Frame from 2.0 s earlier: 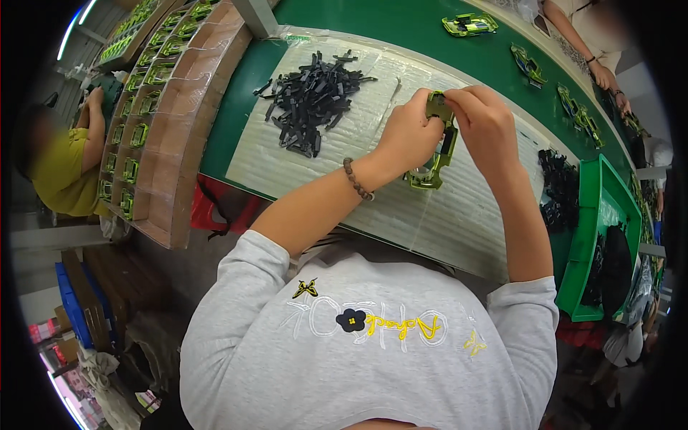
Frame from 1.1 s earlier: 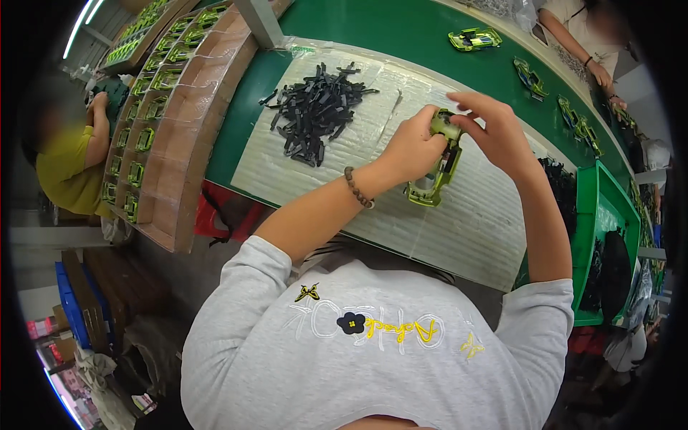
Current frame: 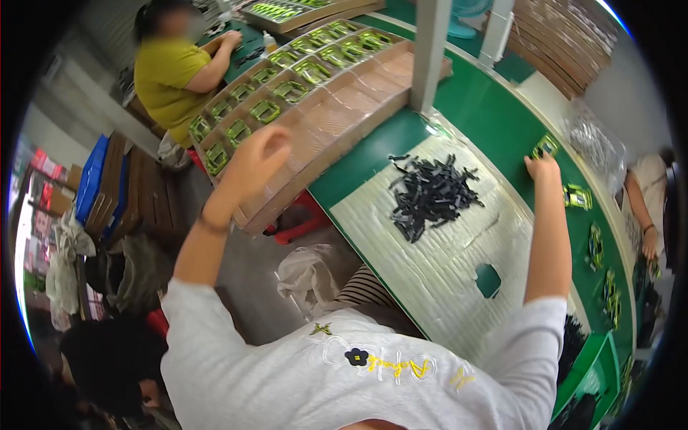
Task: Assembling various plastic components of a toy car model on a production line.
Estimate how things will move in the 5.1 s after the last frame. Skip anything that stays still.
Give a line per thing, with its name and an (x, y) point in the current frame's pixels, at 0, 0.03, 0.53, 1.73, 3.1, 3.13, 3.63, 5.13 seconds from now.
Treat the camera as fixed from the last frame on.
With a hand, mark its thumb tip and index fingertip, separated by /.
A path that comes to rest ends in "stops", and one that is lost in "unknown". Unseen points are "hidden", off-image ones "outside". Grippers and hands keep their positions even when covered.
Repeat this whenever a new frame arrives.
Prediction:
green toy car shell: (545, 148) (550, 155) (549, 167) stops
green toy car shell: (217, 159) (217, 159) (216, 162) (535, 293) (529, 295) (529, 296) (517, 285) (406, 206)
black plastic insert: hidden hidden hidden (528, 366) (529, 287) (528, 287) (523, 278) (412, 177)
left hand: (273, 161)/(272, 144) (277, 145)/(276, 132) (212, 164)/(200, 168) (533, 267)/(534, 278) (520, 289)/(530, 272) (520, 287)/(531, 268) (491, 249)/(506, 247) (408, 169)/(406, 167)
right hand: (530, 153)/(527, 154) (534, 150)/(527, 152) (584, 318)/(579, 311) (523, 369)/(533, 368) (517, 307)/(526, 294) (517, 307)/(526, 296) (509, 291)/(513, 290) (448, 251)/(438, 241)

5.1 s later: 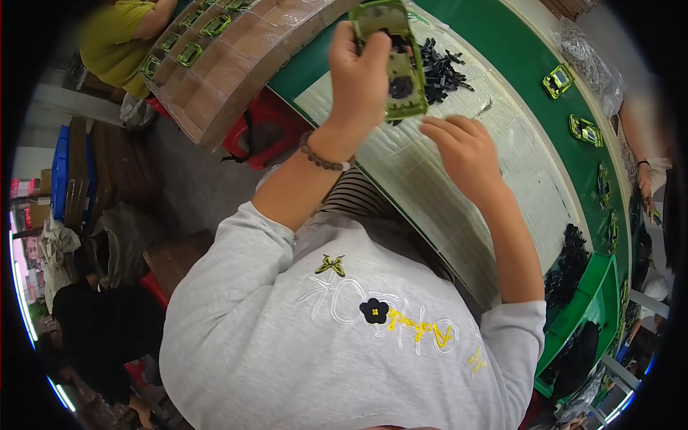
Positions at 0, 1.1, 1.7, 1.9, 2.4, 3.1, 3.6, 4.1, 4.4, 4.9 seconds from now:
green toy car shell: (391, 59) (516, 176) (514, 176) (514, 176) (512, 177) (516, 177) (535, 57) (551, 79) stops
green toy car shell: (189, 54) (189, 54) (189, 54) (189, 54) (189, 54) (189, 54) (189, 54) (209, 46) (169, 51) (488, 76)
black plastic insert: (396, 45) (515, 168) hidden hidden hidden hidden hidden hidden hidden hidden
thin black plastic strip: hidden (545, 165) (543, 149) (539, 147) (535, 146) (531, 146) hidden hidden hidden hidden
left hand: (391, 36)/(388, 34) (520, 159)/(518, 159) (519, 162)/(513, 160) (519, 161)/(513, 159) (517, 162)/(511, 159) (520, 163)/(513, 161) (331, 66)/(339, 47) (202, 48)/(192, 58) (160, 47)/(152, 50) (471, 27)/(493, 62)
right hand: (443, 140)/(432, 127) (550, 181)/(550, 165) (548, 159)/(548, 139) (545, 156)/(546, 141) (538, 152)/(544, 138) (541, 151)/(540, 140) (528, 82)/(527, 80) (553, 103)/(546, 105) (580, 221)/(581, 216) (561, 259)/(566, 257)

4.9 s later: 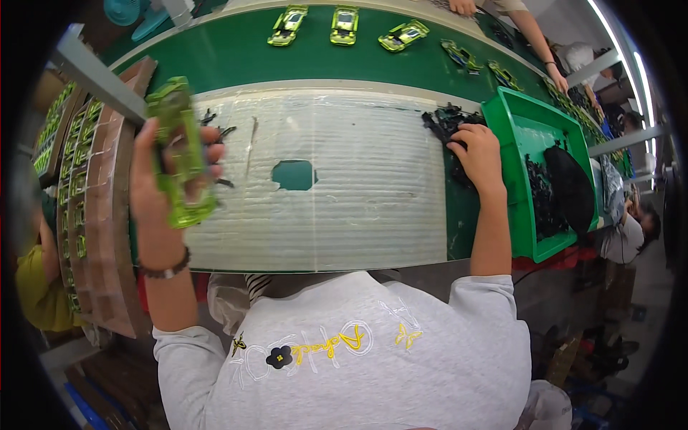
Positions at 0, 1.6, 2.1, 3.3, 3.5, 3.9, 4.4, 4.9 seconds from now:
green toy car shell: (181, 150) (314, 155) (311, 160) (323, 171) (317, 171) (139, 145) (203, 149) (300, 163)
black plastic insert: (456, 138) (317, 155) (317, 138) (333, 147) (328, 147) (282, 132) (227, 118) hidden
thin black plastic strip: hidden hidden hidden hidden hidden hidden (290, 116) (308, 111)
left hand: (146, 132)/(189, 121) (295, 126)/(330, 125) (302, 136)/(322, 124) (326, 148)/(322, 148) (323, 146)/(319, 148) (102, 138)/(111, 130) (217, 113)/(218, 99) (315, 131)/(316, 128)
right hand: (452, 144)/(456, 137) (338, 171)/(322, 158) (335, 164)/(321, 145) (338, 143)/(337, 117) (335, 143)/(331, 121) (243, 181)/(239, 168) (300, 114)/(290, 109) (326, 113)/(315, 110)

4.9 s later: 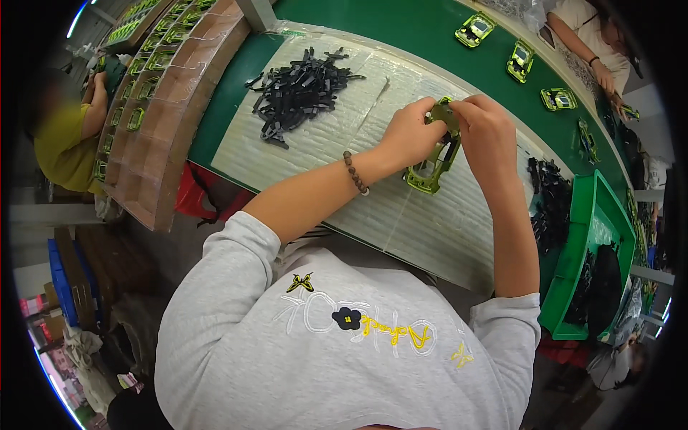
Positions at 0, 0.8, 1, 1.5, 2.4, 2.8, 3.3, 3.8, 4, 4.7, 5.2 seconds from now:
green toy car shell: (434, 146) (426, 148) (420, 120) (432, 4) (450, 25) stops
green toy car shell: (136, 118) (136, 118) (136, 118) (136, 118) (119, 130) (204, 68) (441, 132) (443, 139) (445, 147) stops
black plastic insert: hidden hidden hidden hidden hidden (530, 171) (483, 171) (469, 164) (446, 142) (450, 133) (451, 132)
left hand: (443, 123)/(442, 121) (438, 129)/(437, 124) (415, 106)/(407, 81) (165, 214)/(163, 199) (117, 115)/(116, 116) (188, 64)/(216, 39) (437, 98)/(460, 119) (430, 112)/(456, 120) (437, 119)/(460, 114) (446, 133)/(451, 127) (446, 130)/(444, 116)
right hand: (464, 114)/(454, 106) (456, 108)/(451, 99) (442, 85)/(433, 79) (415, 11)/(422, 17) (562, 162)/(560, 157) (531, 186)/(534, 171) (488, 180)/(488, 166) (476, 179)/(478, 165) (452, 159)/(450, 149) (455, 150)/(455, 137) (458, 128)/(456, 115)

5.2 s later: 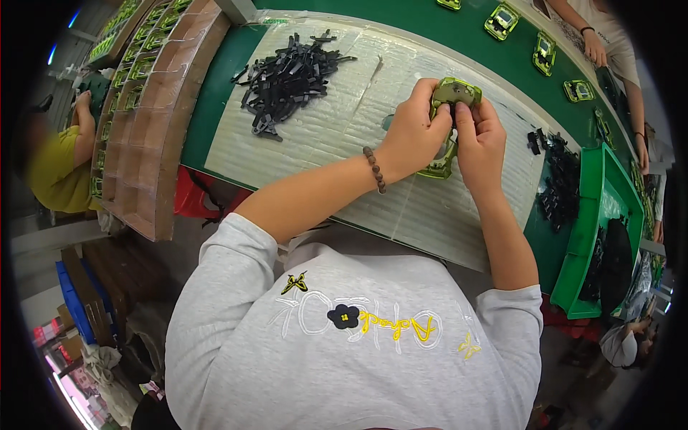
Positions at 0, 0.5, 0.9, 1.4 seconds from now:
green toy car shell: (447, 127) (452, 128) (259, 89) (230, 105)
black plastic insert: (453, 109) (352, 79) (252, 70) (228, 87)
left hand: (447, 107)/(443, 92) (448, 104)/(441, 93) (237, 70)/(234, 56) (209, 89)/(209, 76)
right hand: (459, 104)/(456, 90) (460, 102)/(454, 93) (346, 79)/(339, 67) (328, 83)/(319, 73)

